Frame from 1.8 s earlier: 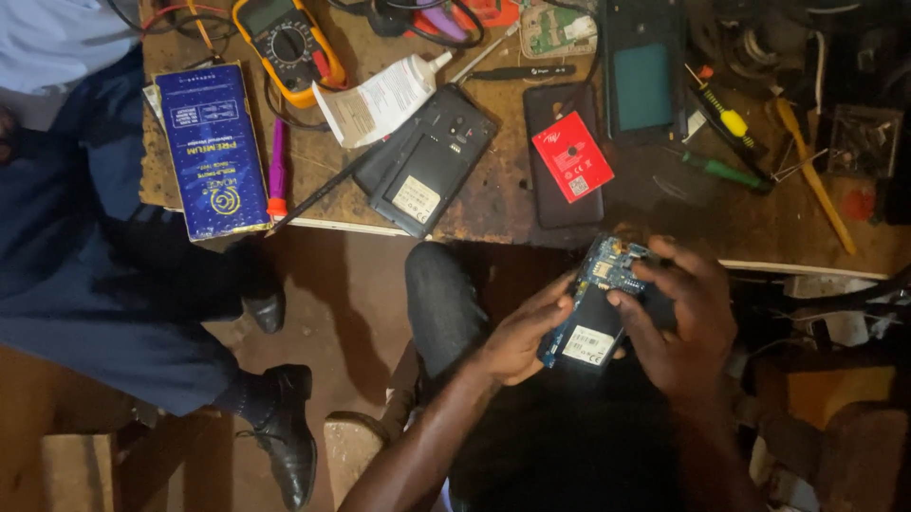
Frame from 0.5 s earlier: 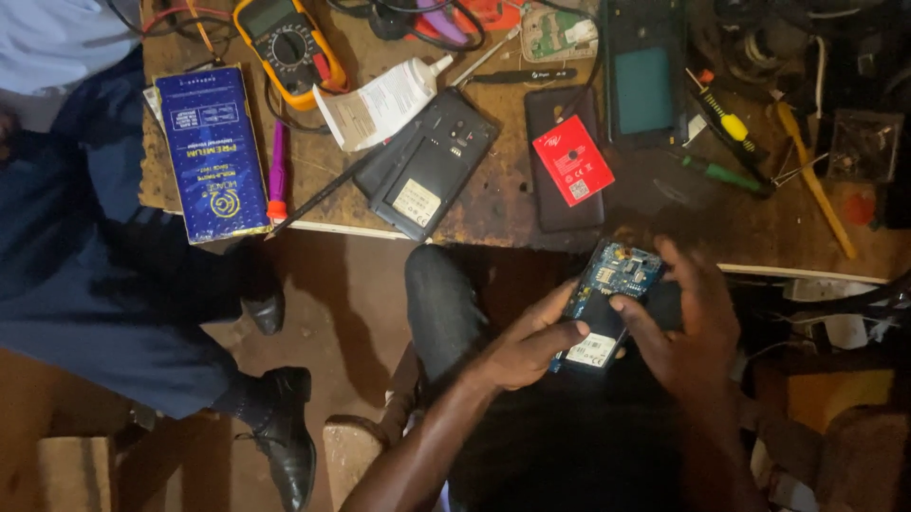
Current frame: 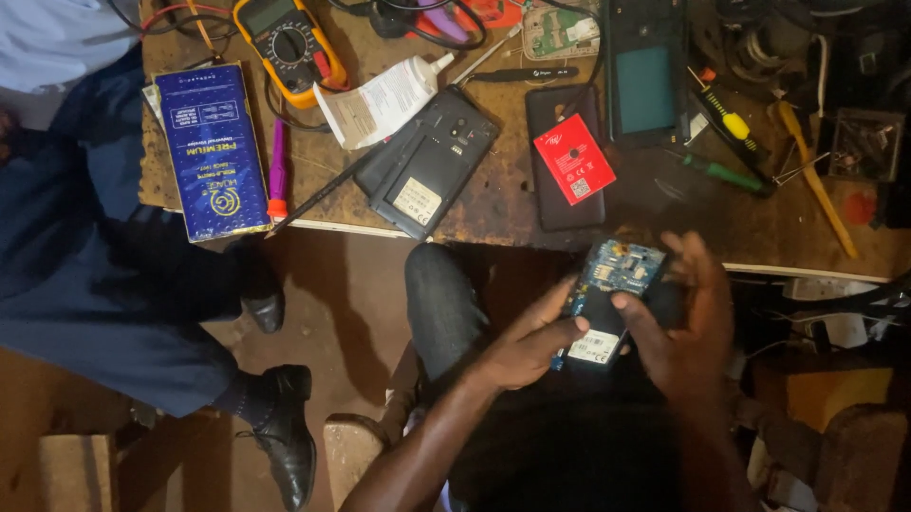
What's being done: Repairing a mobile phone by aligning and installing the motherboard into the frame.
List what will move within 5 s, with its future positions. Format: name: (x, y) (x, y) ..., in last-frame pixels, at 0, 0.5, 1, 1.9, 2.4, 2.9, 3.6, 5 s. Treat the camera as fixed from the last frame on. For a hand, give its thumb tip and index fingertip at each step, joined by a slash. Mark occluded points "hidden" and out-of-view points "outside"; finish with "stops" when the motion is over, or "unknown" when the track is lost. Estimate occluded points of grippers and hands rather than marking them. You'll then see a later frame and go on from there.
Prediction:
opened phone with blue motherboard and white label: (609, 306) (551, 260) (564, 263) (578, 265) (599, 289) (617, 309) (627, 300) (642, 312)
left hand: (590, 320)/(600, 266) (533, 281)/(551, 234) (545, 286)/(560, 242) (545, 285)/(574, 261) (572, 299)/(595, 303) (592, 317)/(600, 327) (591, 313)/(600, 296) (565, 308)/(574, 267)
right hand: (615, 299)/(692, 240) (545, 337)/(555, 301) (546, 335)/(568, 295) (547, 340)/(575, 291) (635, 295)/(669, 261) (630, 299)/(654, 263) (662, 290)/(684, 270) (696, 300)/(714, 284)

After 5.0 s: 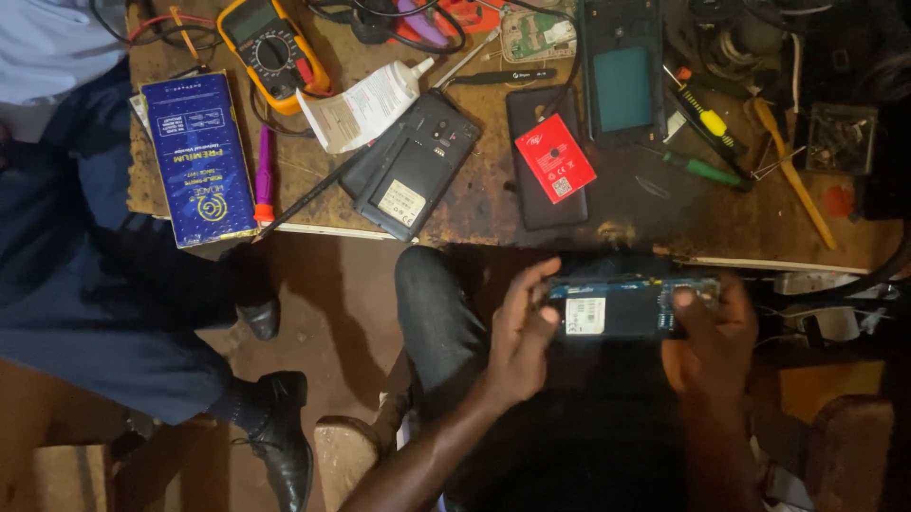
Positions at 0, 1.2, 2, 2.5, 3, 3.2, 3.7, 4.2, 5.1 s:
opened phone with blue motherboard and white label: (626, 309) (589, 322) (580, 324) (577, 327) (574, 335) (565, 318) (571, 301) (586, 348) (560, 350)
left hand: (549, 305)/(558, 266) (545, 295)/(557, 290) (540, 286)/(551, 287) (549, 289)/(552, 285) (540, 291)/(543, 288) (510, 276)/(516, 282) (502, 273)/(507, 271) (536, 339)/(570, 329) (576, 331)/(577, 334)
right hand: (679, 295)/(697, 279) (588, 311)/(578, 290) (593, 315)/(580, 293) (595, 326)/(591, 302) (617, 322)/(601, 293) (649, 324)/(629, 297) (627, 333)/(625, 314) (648, 354)/(649, 308) (597, 310)/(593, 293)

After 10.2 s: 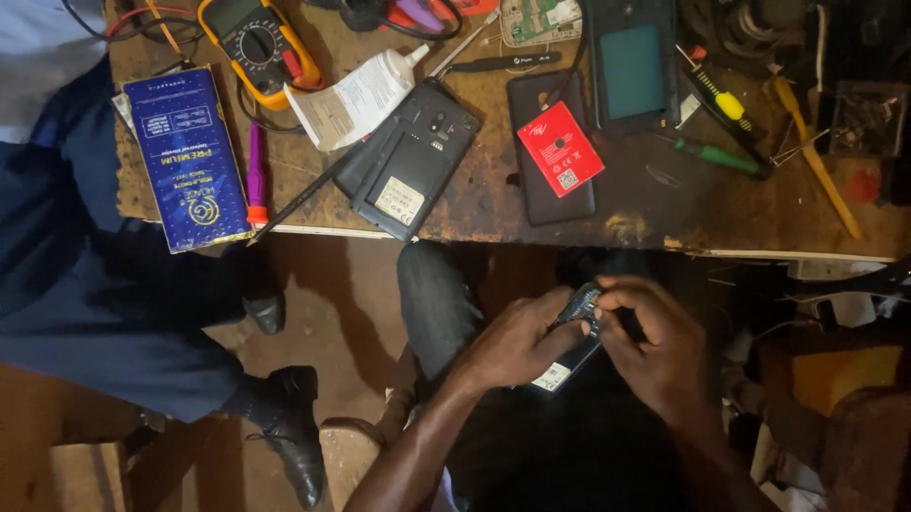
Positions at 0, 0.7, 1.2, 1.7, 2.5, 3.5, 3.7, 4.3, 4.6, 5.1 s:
opened phone with blue motherboard and white label: (569, 343) (569, 342) (570, 343) (579, 346) (586, 318) (575, 340) (572, 339) (570, 338) stops
left hand: (582, 328)/(580, 329) (583, 327)/(583, 327) (582, 329)/(581, 329) (573, 323)/(584, 307) (550, 293)/(563, 297) (563, 283)/(566, 297) (563, 282)/(566, 298) (564, 281)/(568, 302) (567, 283)/(564, 311) (565, 286)/(568, 300)
right hand: (600, 310)/(600, 307) (593, 307)/(601, 305) (595, 309)/(604, 305) (624, 314)/(638, 285) (631, 315)/(626, 286) (581, 300)/(573, 283) (581, 299)/(574, 282) (581, 303)/(573, 282) (578, 303)/(576, 285) (592, 309)/(587, 294)

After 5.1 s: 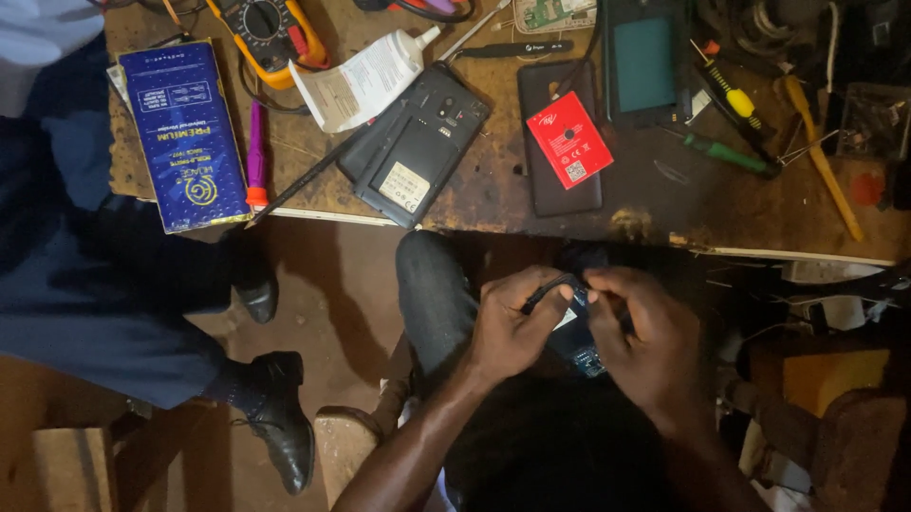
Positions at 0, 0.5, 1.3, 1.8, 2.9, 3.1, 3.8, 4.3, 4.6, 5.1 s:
right hand: (597, 305)/(593, 289) (576, 297)/(582, 288) (597, 294)/(596, 278) (589, 293)/(589, 282) (591, 311)/(587, 292) (588, 308)/(586, 291) (589, 308)/(589, 293) (584, 309)/(580, 295) stops

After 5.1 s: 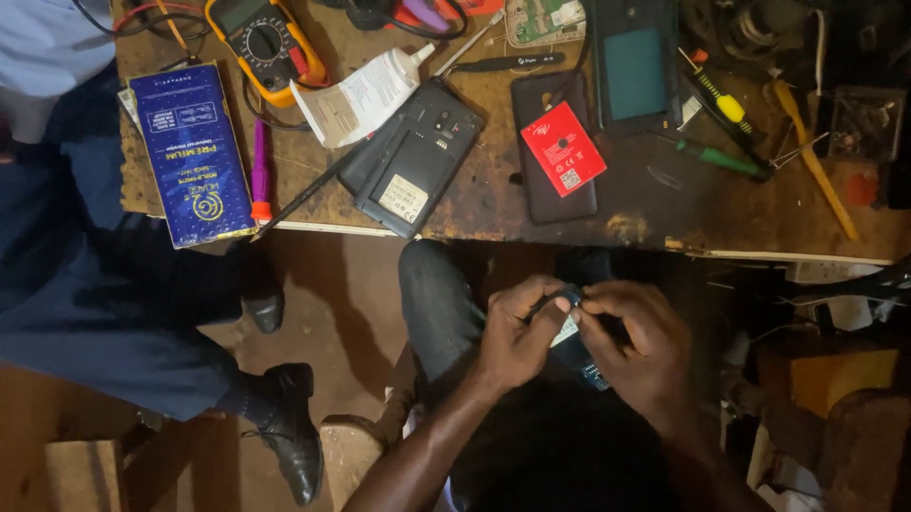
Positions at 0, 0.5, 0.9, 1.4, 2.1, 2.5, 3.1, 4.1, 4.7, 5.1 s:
opened phone with blue motherboard and white label: (575, 336) (574, 333) (573, 335) (575, 325) (573, 325) (581, 339) (583, 340) (576, 318) stops

